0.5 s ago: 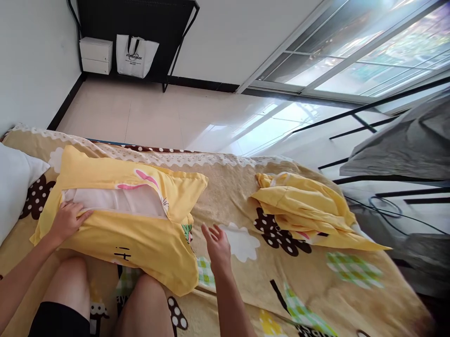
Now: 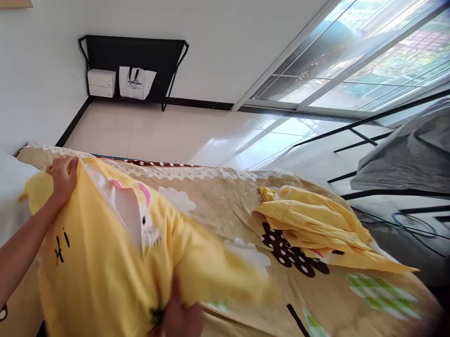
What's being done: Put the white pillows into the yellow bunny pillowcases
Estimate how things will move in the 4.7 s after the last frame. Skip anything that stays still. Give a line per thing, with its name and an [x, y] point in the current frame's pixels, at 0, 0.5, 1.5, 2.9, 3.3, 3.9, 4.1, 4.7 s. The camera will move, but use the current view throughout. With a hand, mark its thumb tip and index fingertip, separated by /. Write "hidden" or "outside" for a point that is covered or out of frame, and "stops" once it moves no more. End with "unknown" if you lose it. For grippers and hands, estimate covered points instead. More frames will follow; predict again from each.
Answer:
yellow bunny pillowcase: [120, 257] [118, 268] [123, 265] [125, 252] [123, 242] [121, 230] [114, 228] [124, 241]
white pillow: [125, 211] [120, 239] [109, 237] hidden hidden [115, 234] [121, 236] [134, 256]
left hand: [75, 159]/[76, 168] [136, 213]/[138, 217] [167, 247]/[176, 245] unknown
right hand: [181, 261]/[178, 255] [159, 247]/[172, 228] [192, 215]/[189, 219] [192, 235]/[192, 238] [197, 230]/[195, 231] [203, 182]/[201, 182] [168, 228]/[164, 223] outside

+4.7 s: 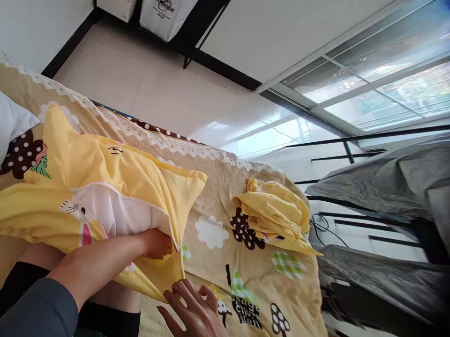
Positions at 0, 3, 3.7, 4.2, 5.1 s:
yellow bunny pillowcase: [112, 201] [244, 141] [117, 211] [135, 196] [130, 191]
white pillow: [120, 213] [222, 191] hidden hidden hidden
left hand: [161, 254]/[166, 254] outside [23, 155]/[37, 166] [43, 129]/[45, 131] [56, 189]/[55, 174]

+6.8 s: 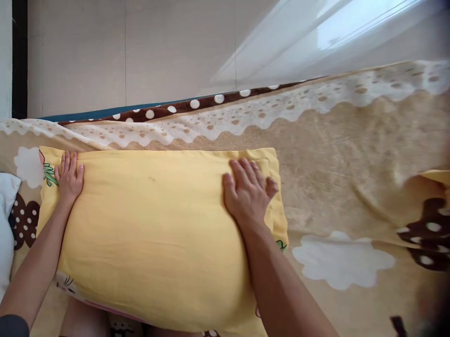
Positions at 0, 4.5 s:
right hand: [227, 176]/[229, 163] [188, 244]/[167, 218]

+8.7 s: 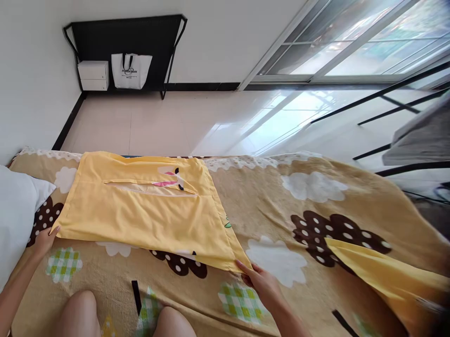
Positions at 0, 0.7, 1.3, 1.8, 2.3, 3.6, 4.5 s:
yellow bunny pillowcase: [148, 206] [144, 222] stops
left hand: [60, 228]/[56, 239] [78, 229]/[76, 216] [52, 259]/[51, 242] [108, 216]/[111, 203] [121, 193]/[123, 183] [114, 175]/[111, 168] [112, 173]/[108, 165]
right hand: [232, 258]/[242, 268] [191, 247]/[195, 236] [214, 271]/[215, 254] [162, 233]/[159, 219] [142, 201]/[141, 189] [170, 176]/[178, 168] [197, 191]/[203, 180]

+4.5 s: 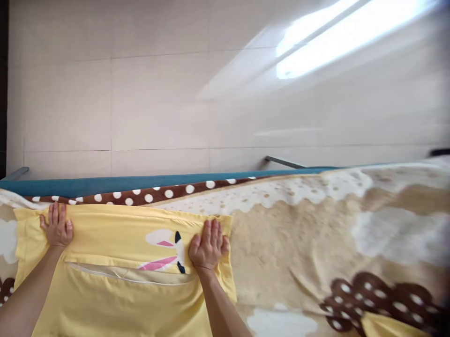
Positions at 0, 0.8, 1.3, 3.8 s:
left hand: [71, 219]/[63, 203] [50, 220]/[35, 206] [73, 254]/[74, 236] unknown
right hand: [197, 235]/[208, 221] [195, 232]/[208, 219] [144, 284]/[139, 275] unknown

